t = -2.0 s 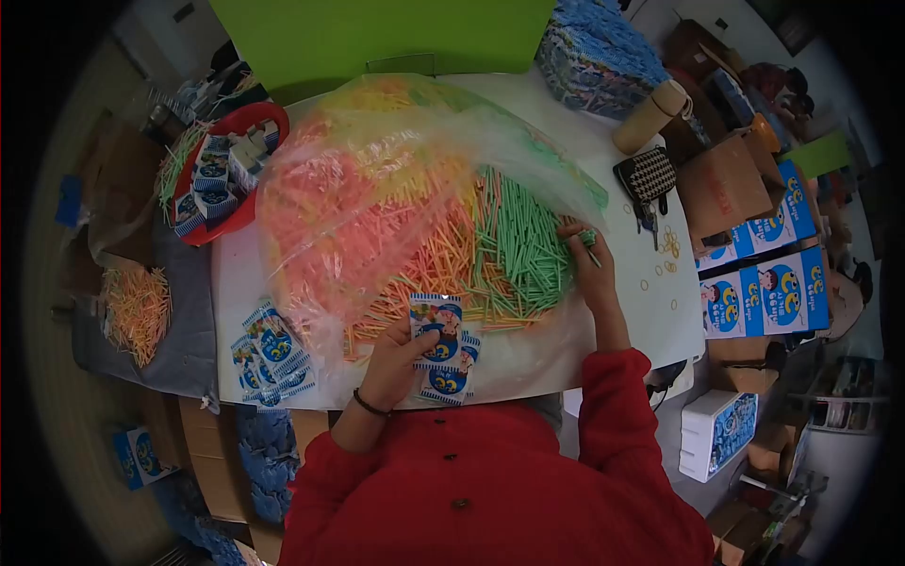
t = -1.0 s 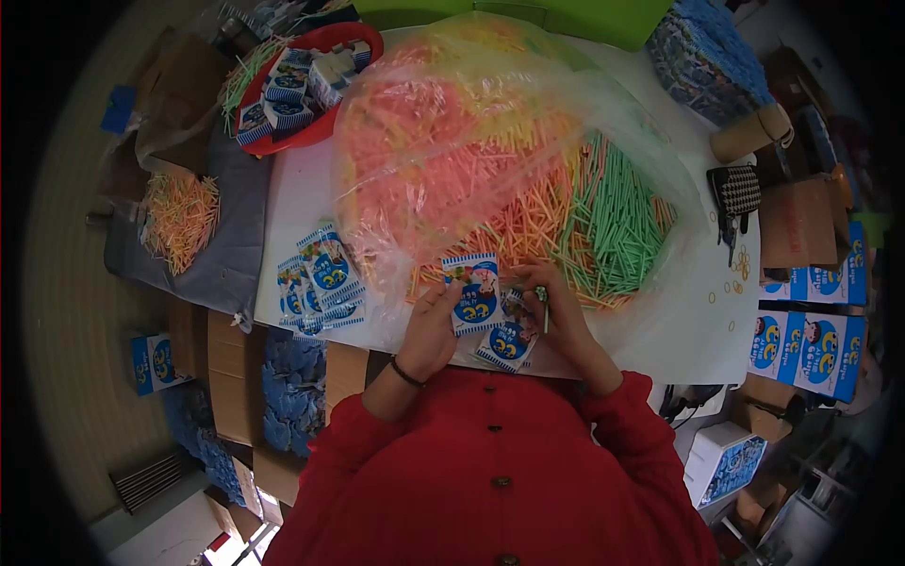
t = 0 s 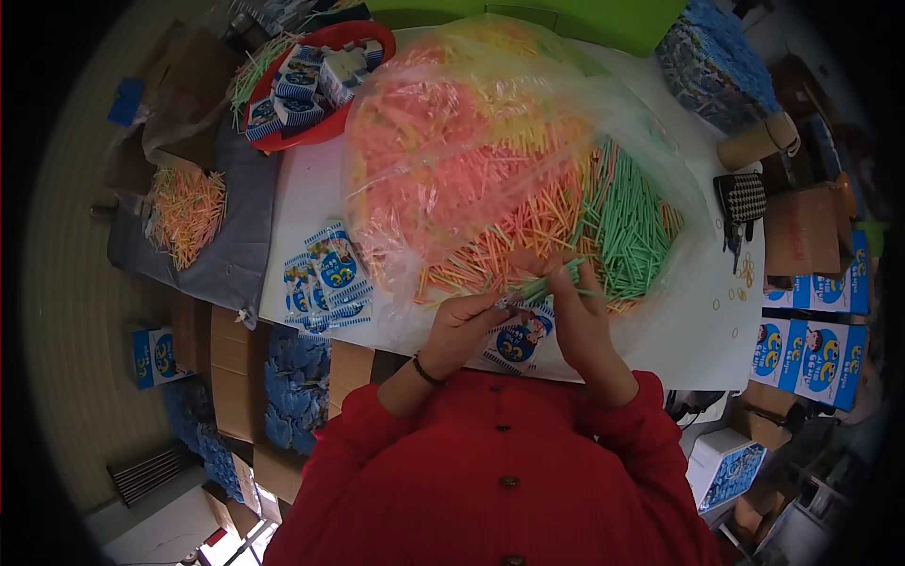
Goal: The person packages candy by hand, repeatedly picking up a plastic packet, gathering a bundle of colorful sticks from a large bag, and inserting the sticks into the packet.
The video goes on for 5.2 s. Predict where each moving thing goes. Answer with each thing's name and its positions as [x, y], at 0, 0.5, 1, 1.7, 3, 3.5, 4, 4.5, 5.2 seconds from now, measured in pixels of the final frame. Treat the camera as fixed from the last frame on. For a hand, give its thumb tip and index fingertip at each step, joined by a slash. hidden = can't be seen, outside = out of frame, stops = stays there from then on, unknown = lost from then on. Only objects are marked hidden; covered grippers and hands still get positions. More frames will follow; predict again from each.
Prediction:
blue candy packet: [501, 307] [507, 305] [509, 301] [368, 318] [327, 273] stops
blue candy packet: [522, 337] [522, 337] [522, 337] [522, 337] [520, 328] [512, 302] [520, 300] [503, 309] [515, 311]
bundle of green candy sticks: [546, 284] [528, 299] hidden hidden hidden hidden hidden hidden hidden
bundle of green candy sticks: hidden hidden hidden hidden [642, 239] [611, 266] [583, 270] [582, 279] [552, 289]
left hand: [502, 312]/[516, 297] [502, 310]/[517, 293] [508, 303]/[525, 288] [370, 314]/[349, 286] [515, 322]/[502, 304] [507, 293]/[517, 278] [509, 290]/[526, 278] [499, 308]/[510, 299] [511, 323]/[520, 311]
right hand: [552, 272]/[540, 271] [519, 308]/[509, 291] [514, 298]/[510, 256] [636, 248]/[651, 247] [637, 239]/[639, 221] [638, 243]/[630, 235] [565, 269]/[564, 257] [602, 257]/[584, 259] [561, 277]/[553, 280]

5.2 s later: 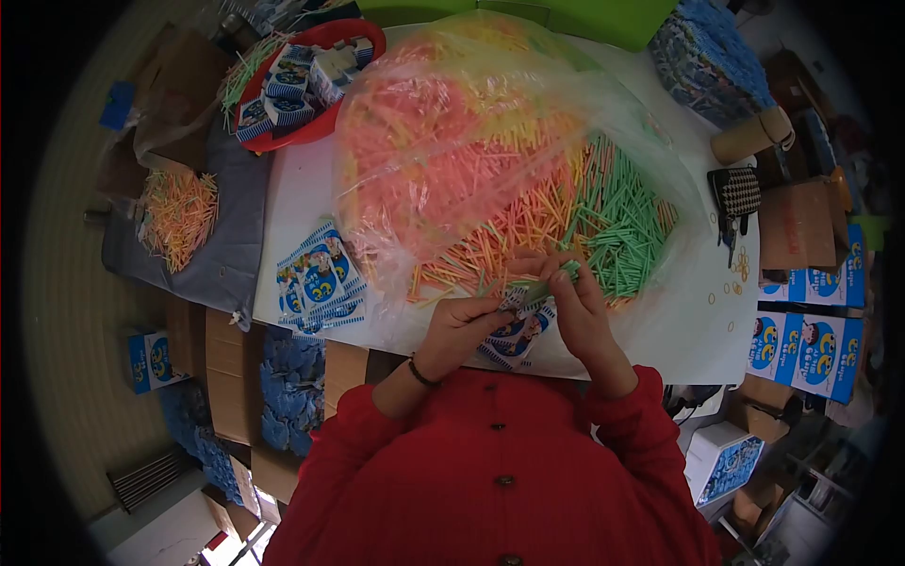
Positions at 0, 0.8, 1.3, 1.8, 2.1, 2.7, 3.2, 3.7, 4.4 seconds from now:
blue candy packet: [509, 308] [504, 309] [485, 331] [325, 267] stops
blue candy packet: [519, 334] [519, 334] [519, 334] [519, 334] [519, 334] [516, 326] [503, 302] [496, 306] [491, 298]
bundle of green candy sticks: [546, 286] [516, 298] hidden hidden hidden hidden hidden hidden hidden
left hand: [505, 321]/[514, 308] [486, 302]/[507, 278] [445, 337]/[450, 309] [305, 235]/[295, 208] [504, 332]/[485, 306] [513, 315]/[503, 296] [498, 291]/[509, 280] [507, 304]/[513, 296] [486, 300]/[495, 294]
right hand: [554, 273]/[546, 277] [505, 315]/[508, 273] [477, 343]/[479, 330] [625, 264]/[626, 244] [615, 253]/[606, 223] [571, 256]/[569, 242] [605, 230]/[591, 230] [595, 249]/[583, 243] [563, 257]/[559, 246]

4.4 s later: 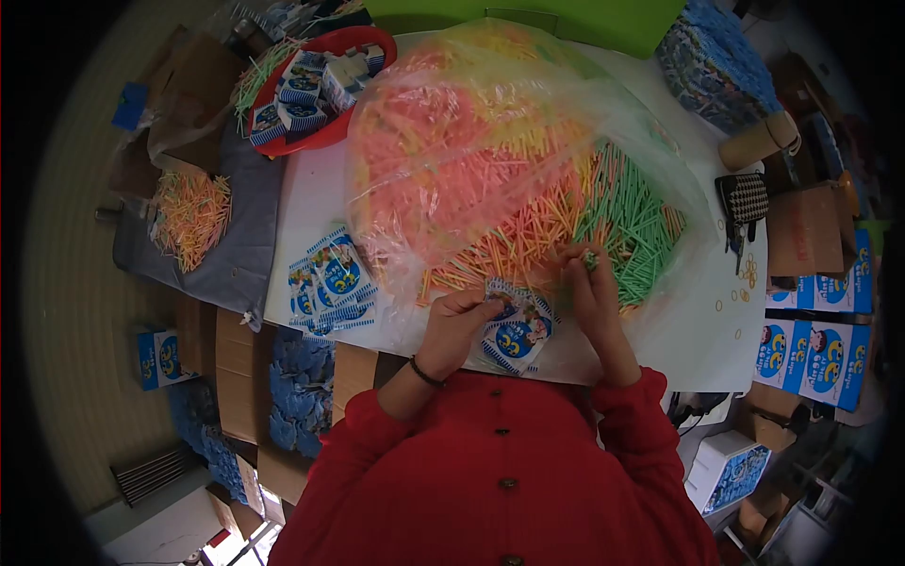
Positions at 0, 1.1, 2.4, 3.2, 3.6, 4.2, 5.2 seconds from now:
blue candy packet: [499, 303] [516, 301] [344, 269] stops
blue candy packet: [519, 335] [519, 335] [519, 335] [511, 297] [497, 302] [498, 305] [513, 306]
bundle of green and orange candy sticks: [584, 263] [519, 296] hidden hidden hidden hidden hidden
bundle of green candy sticks: hidden hidden [674, 276] [640, 262] [584, 268] [578, 272] [526, 302]
left hand: [494, 305]/[503, 299] [506, 315]/[517, 275] [523, 331]/[507, 311] [500, 297]/[508, 282] [493, 295]/[497, 270] [508, 305]/[515, 298] [512, 312]/[527, 288]
right hand: [571, 263]/[567, 252] [546, 305]/[548, 276] [649, 278]/[653, 264] [647, 244]/[638, 242] [588, 250]/[578, 247] [606, 252]/[589, 251] [536, 295]/[510, 280]

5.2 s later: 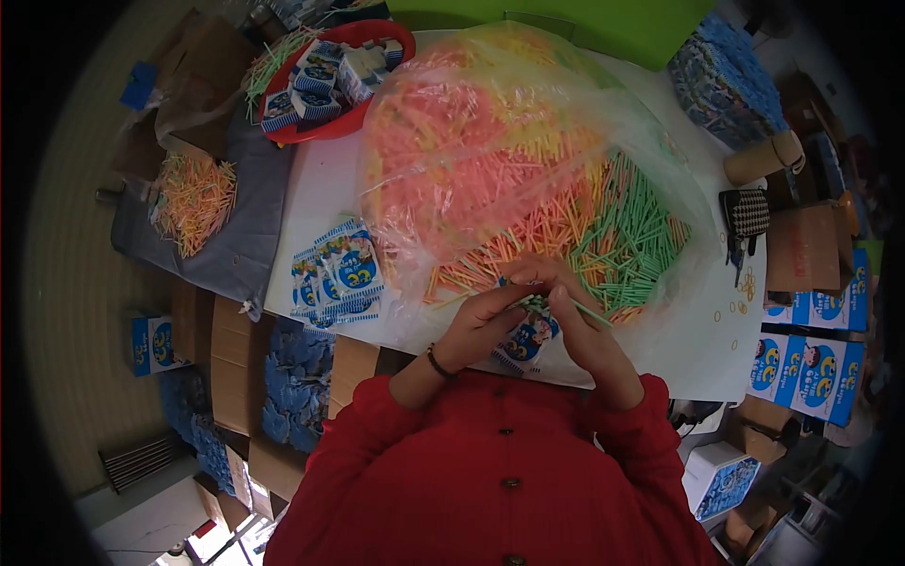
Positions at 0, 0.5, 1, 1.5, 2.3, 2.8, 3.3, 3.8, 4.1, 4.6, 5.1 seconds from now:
blue candy packet: [520, 307] [461, 315] [303, 254] [332, 264] stops
bundle of mostly green candy sticks: hidden hidden hidden hidden [600, 277] [614, 272] [585, 297] [595, 280] [571, 290] [545, 303] hidden
left hand: [520, 312]/[537, 290] [470, 318]/[466, 290] [305, 245]/[285, 224] [501, 310]/[482, 289] [493, 282]/[504, 269] [513, 298]/[529, 293] [503, 292]/[512, 282] [508, 313]/[518, 308] [512, 319]/[523, 306] [518, 319]/[528, 297] [516, 327]/[534, 313]
right hand: [550, 296]/[524, 280] [620, 260]/[598, 273] [578, 315]/[596, 283] [569, 298]/[574, 281] [603, 271]/[599, 259] [629, 264]/[616, 256] [593, 293]/[581, 292] [602, 273]/[595, 270] [578, 286]/[567, 283] [533, 310]/[523, 298] [525, 306]/[525, 302]

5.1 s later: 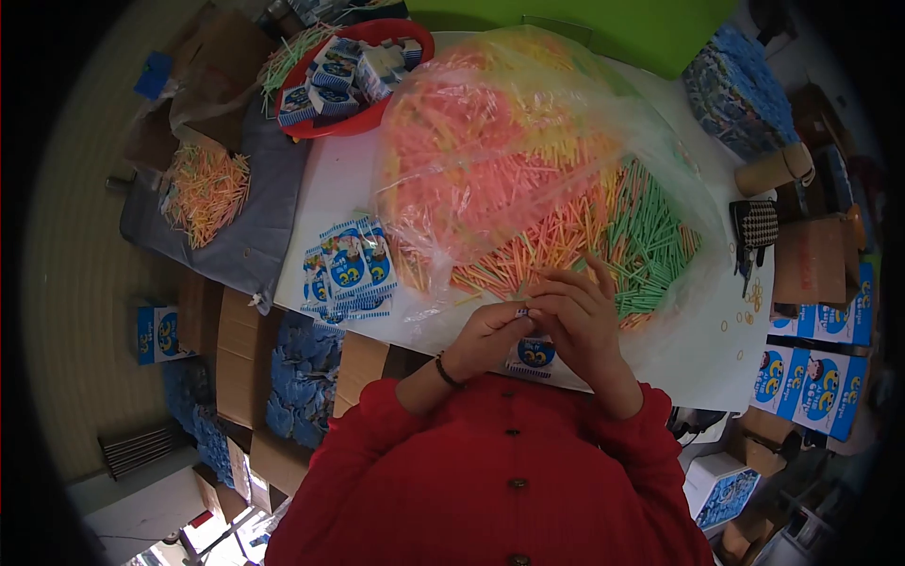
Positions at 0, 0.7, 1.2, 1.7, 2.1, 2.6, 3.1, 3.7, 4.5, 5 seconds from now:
blue candy packet: [527, 313] [359, 252] stops
blue candy packet: [534, 351] [534, 351] [534, 351] [543, 336] [537, 300] [550, 304] [518, 267] [515, 265] [541, 271] [520, 285]
blue candy packet: hidden hidden hidden hidden hidden hidden hidden hidden [533, 281] [521, 267]
bundle of yellow and orange candy sticks: hidden hidden hidden [591, 294] [612, 272] [596, 288] [585, 289] [605, 289] [622, 279] [634, 286]
left hand: [528, 329]/[546, 316] [358, 225]/[341, 199] [541, 343]/[518, 316] [528, 330]/[518, 312] [522, 294]/[526, 287] [530, 302]/[530, 289] [502, 267]/[502, 240] [495, 275]/[497, 241] [518, 273]/[524, 258] [523, 288]/[527, 276]
right hand: [539, 308]/[539, 304] [650, 301]/[656, 294] [584, 319]/[583, 297] [584, 301]/[585, 288] [627, 257]/[620, 261] [597, 290]/[594, 278] [569, 300]/[589, 298] [589, 293]/[594, 283] [613, 277]/[602, 277] [641, 279]/[629, 275]

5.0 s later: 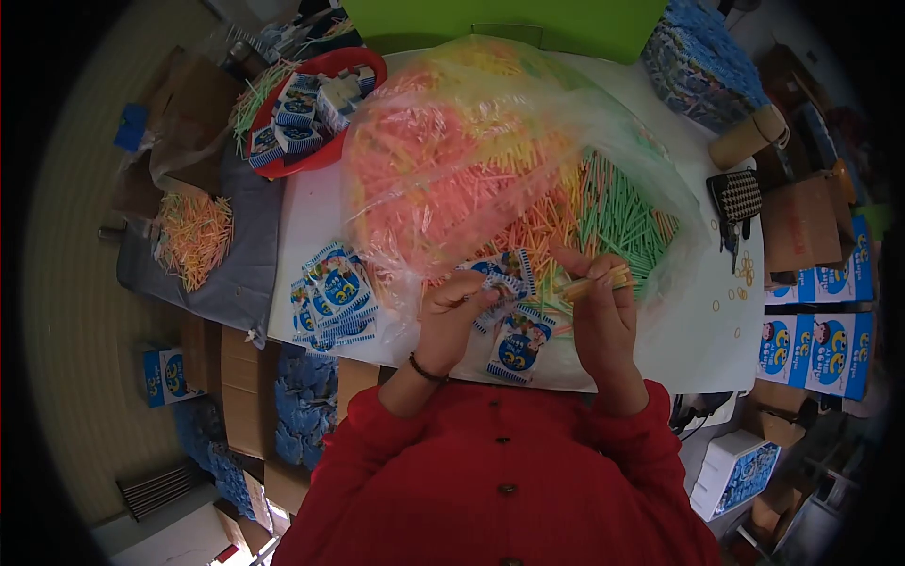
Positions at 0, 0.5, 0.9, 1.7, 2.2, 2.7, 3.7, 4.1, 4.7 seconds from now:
blue candy packet: [484, 296] [510, 307] [514, 306] [492, 292] [499, 311] [512, 316] [487, 334] [343, 274] [343, 274]
bundle of yellow and orange candy sticks: [595, 282] [558, 290] [530, 296] hidden hidden hidden hidden hidden hidden
left hand: [492, 297]/[494, 285] [508, 320]/[517, 305] [511, 318]/[524, 297] [504, 315]/[502, 287] [508, 325]/[502, 303] [511, 331]/[511, 307] [487, 336]/[485, 317] [346, 261]/[313, 238] [481, 283]/[471, 269]
right hand: [602, 274]/[589, 272] [560, 285]/[548, 288] [517, 313]/[508, 276] [553, 287]/[550, 276] [559, 302]/[549, 293] [549, 319]/[576, 287] [507, 359]/[506, 321] [665, 287]/[663, 272] [645, 297]/[642, 280]

